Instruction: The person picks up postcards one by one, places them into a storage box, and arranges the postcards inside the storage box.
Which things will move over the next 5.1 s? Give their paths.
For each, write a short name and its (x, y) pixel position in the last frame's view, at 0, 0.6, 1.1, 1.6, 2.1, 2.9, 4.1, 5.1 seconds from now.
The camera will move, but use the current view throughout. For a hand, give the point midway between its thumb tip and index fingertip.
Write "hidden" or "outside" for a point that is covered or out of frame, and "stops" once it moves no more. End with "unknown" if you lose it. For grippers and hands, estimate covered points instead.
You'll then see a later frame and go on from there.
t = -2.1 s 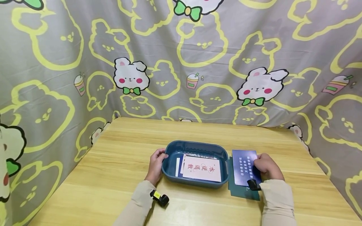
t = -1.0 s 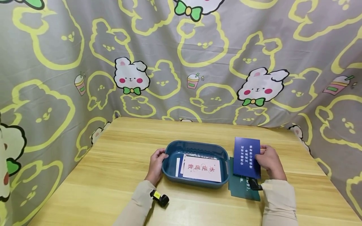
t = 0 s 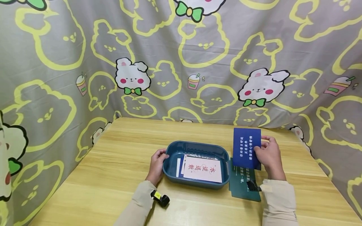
blue postcard with white text: (247, 148) (242, 145) (238, 141) (219, 146) (208, 153) (202, 165) stops
right hand: (261, 142) (256, 139) (250, 137) (230, 143) (218, 147) (209, 160) (219, 152) (249, 167)

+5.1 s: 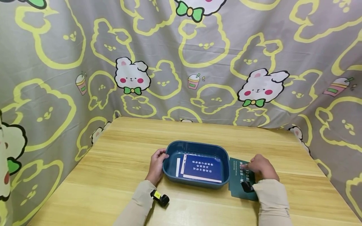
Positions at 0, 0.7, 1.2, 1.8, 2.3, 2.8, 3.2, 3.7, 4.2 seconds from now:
green postcard with two text lines: (243, 176) (246, 175) (249, 174) (251, 172) (249, 167) (250, 164) (250, 157) (246, 149) (241, 148)
right hand: (249, 167) (252, 169) (252, 170) (252, 168) (257, 161) (260, 157) (261, 151) (256, 146) (251, 143)

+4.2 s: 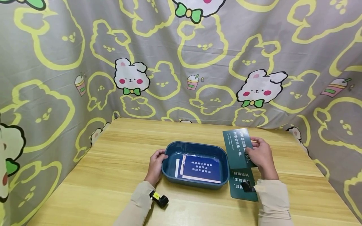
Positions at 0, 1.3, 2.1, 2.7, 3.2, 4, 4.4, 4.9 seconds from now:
green postcard with two text lines: (239, 148) (220, 150) (209, 158) (203, 165) (203, 167) stops
right hand: (250, 144) (229, 143) (215, 151) (206, 159) (204, 161) (209, 154) (227, 148) (244, 172)

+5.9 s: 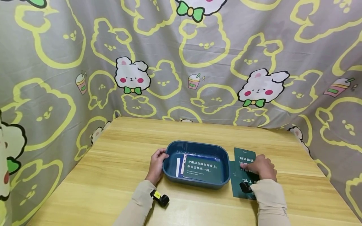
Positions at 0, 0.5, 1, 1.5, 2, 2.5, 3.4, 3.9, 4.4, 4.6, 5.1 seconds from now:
green postcard with three text lines: (246, 164) (247, 166) (245, 167) (245, 164) (246, 160) (245, 156) (243, 150) (234, 150) (221, 151) (216, 152) (210, 156)
right hand: (252, 164) (252, 169) (252, 170) (253, 163) (255, 157) (257, 153) (254, 147) (244, 146) (232, 146) (226, 147) (218, 150)

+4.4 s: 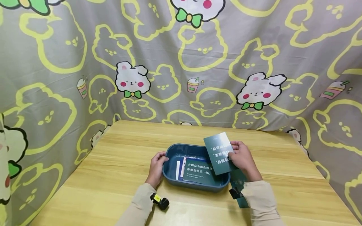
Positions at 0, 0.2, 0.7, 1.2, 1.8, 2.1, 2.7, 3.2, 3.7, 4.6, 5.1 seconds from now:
green postcard with three text lines: (221, 153) (216, 155) (210, 158) (206, 163) (202, 166) (201, 167) (199, 172) stops
green postcard with decorative lettering: (240, 184) (240, 184) (240, 184) (240, 184) (240, 184) (240, 184) (240, 184) (240, 184) (240, 184) (247, 185) (248, 180)
right hand: (231, 149) (226, 149) (217, 152) (211, 157) (205, 161) (204, 163) (204, 161) (218, 152) (237, 153) (251, 177) (253, 174)

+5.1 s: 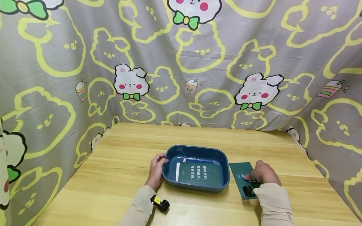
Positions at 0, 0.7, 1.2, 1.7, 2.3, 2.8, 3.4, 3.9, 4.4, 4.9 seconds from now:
green postcard with decorative lettering: (245, 180) (247, 175) (246, 172) (247, 168) (246, 163) (244, 159) (239, 156) (230, 156) (226, 156) (217, 153)
right hand: (252, 174) (252, 174) (253, 170) (256, 161) (256, 156) (255, 151) (250, 148) (242, 146) (236, 145) (229, 145)

